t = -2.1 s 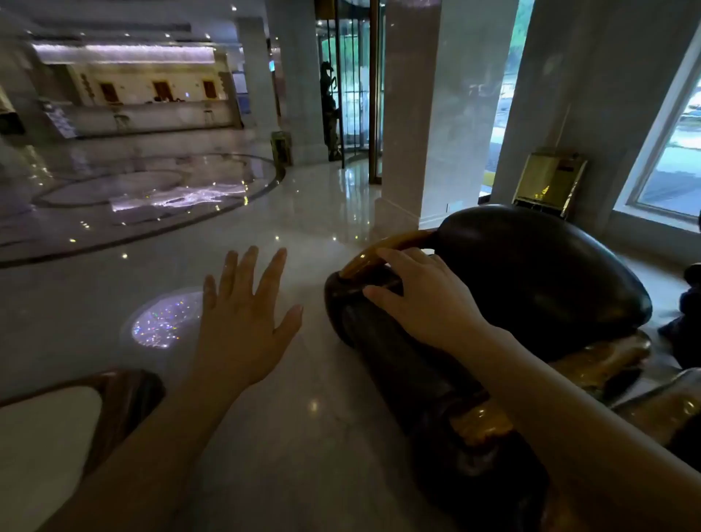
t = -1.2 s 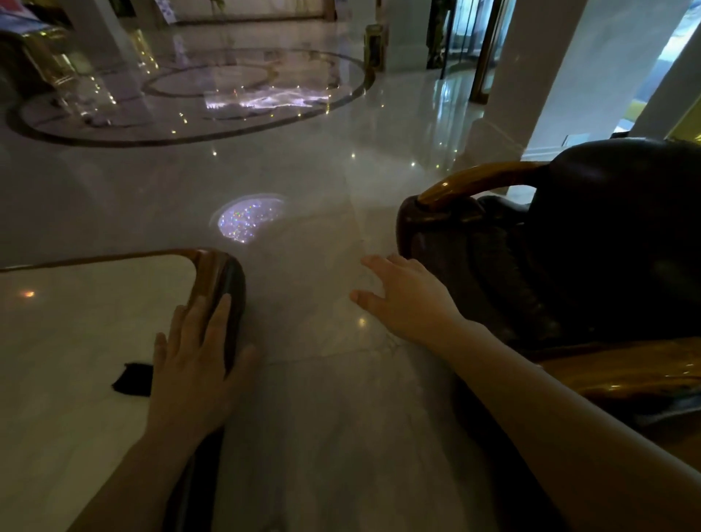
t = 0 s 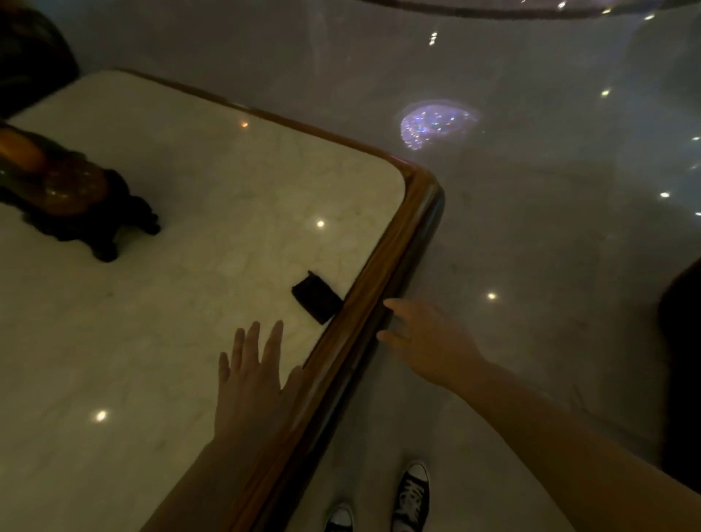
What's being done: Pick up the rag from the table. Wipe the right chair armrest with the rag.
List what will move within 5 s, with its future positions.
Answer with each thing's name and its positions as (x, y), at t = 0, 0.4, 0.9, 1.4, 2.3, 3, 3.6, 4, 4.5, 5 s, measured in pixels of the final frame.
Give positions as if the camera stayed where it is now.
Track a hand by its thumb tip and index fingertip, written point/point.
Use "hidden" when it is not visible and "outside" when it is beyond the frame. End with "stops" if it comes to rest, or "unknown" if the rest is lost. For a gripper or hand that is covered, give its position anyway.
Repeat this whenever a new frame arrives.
black rag: (318, 297) (318, 297) (311, 292) (331, 299) (557, 382) outside outside outside outside outside
left hand: (298, 360)/(274, 318) (297, 338)/(278, 315) (299, 337)/(284, 318) (298, 325)/(284, 305) (480, 354)/(480, 298) outside outside outside outside outside
right hand: (378, 328)/(387, 296) (321, 315)/(326, 294) (311, 308)/(306, 288) (326, 293)/(325, 289) (563, 377)/(562, 363) outside unknown

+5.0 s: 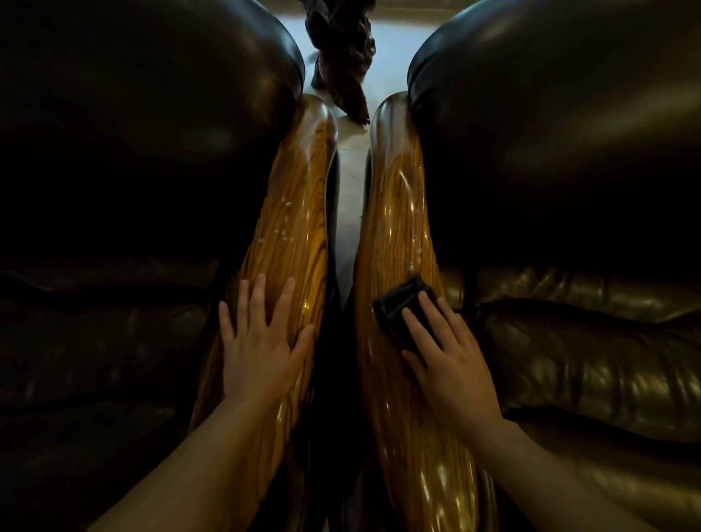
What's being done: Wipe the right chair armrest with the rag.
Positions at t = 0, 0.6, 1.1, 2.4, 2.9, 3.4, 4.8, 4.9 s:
black rag: (407, 313) (409, 266) (390, 261) (389, 184) (392, 171) (375, 244) (413, 275) (404, 268)
left hand: (309, 325)/(286, 278) (297, 323)/(283, 282) (295, 323)/(284, 282) (290, 322)/(285, 282) stops
right hand: (409, 352)/(411, 310) (404, 288)/(414, 254) (384, 291)/(388, 256) (370, 198)/(388, 171) (372, 182)/(401, 157) (374, 278)/(366, 240) (423, 270)/(434, 232) (394, 292)/(402, 247)

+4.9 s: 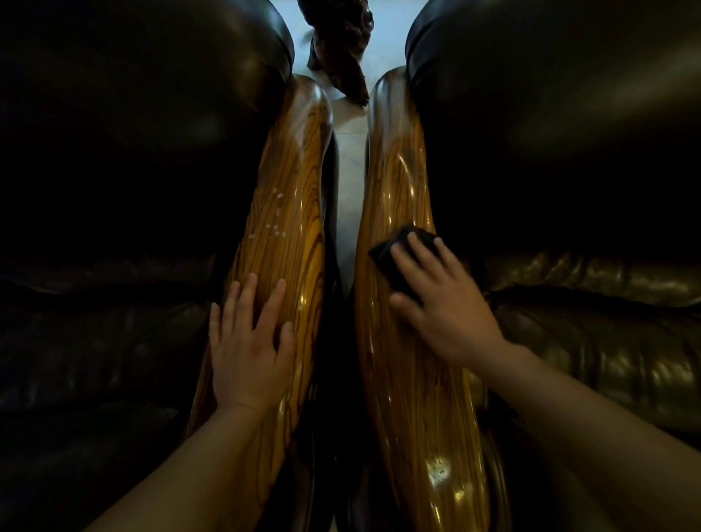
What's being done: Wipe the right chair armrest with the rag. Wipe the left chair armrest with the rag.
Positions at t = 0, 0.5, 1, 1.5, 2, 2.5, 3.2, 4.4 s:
black rag: (405, 261) (392, 262) (394, 221) (405, 350) (380, 326) (276, 272) (260, 262) (266, 174)
left hand: (284, 324)/(276, 281) (284, 324)/(276, 282) (284, 323)/(276, 281) (285, 322)/(276, 280) (271, 338)/(263, 296) (261, 343)/(260, 304) stops
right hand: (395, 288)/(402, 238) (367, 305)/(360, 267) (375, 246)/(377, 214) (389, 394)/(370, 356) (379, 352)/(359, 322) (284, 296)/(269, 270) (257, 286)/(239, 264) (257, 191)/(260, 163)

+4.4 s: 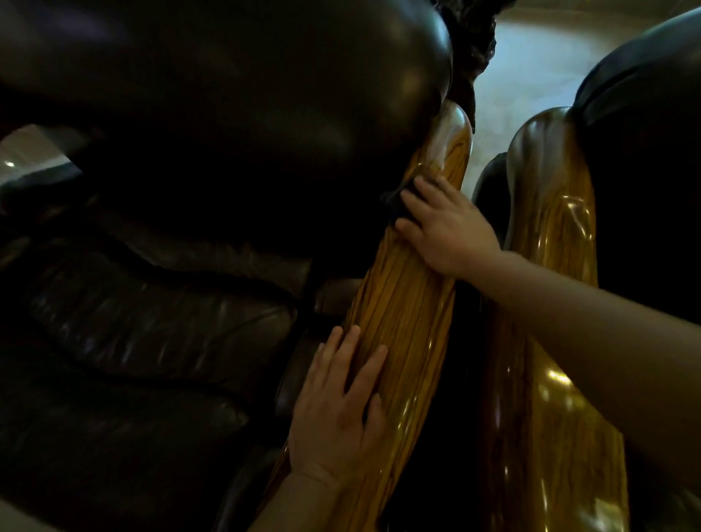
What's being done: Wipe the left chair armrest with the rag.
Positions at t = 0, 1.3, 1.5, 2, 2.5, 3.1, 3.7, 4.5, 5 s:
black rag: (410, 202) (393, 231) (370, 311) (325, 420) (312, 421) (507, 491) (532, 482) outside hidden
left hand: (375, 393)/(379, 345) (373, 392)/(377, 349) (372, 403)/(369, 358) outside/(307, 514) outside/(301, 529) outside/(299, 505) outside/(303, 506) outside unknown
right hand: (399, 219)/(403, 188) (384, 246)/(384, 218) (365, 336)/(365, 299) (320, 455)/(320, 401) (302, 451)/(309, 401) (523, 503)/(511, 459) (513, 528)/(502, 463) outside unknown

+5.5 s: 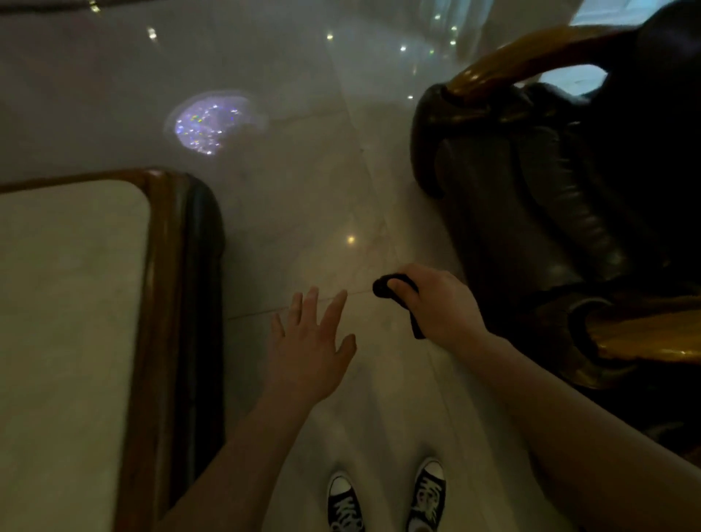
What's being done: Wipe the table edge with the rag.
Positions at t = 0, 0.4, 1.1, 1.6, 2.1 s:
black rag: (401, 294) (283, 297) (26, 365) (29, 367) (69, 344)
left hand: (352, 332)/(338, 288) (212, 359)/(179, 322) outside (6, 430)/outside (79, 382)/(49, 379)
right hand: (392, 277)/(392, 280) (268, 281)/(274, 291) outside/(17, 360) (11, 372)/(26, 359) (61, 353)/(63, 341)

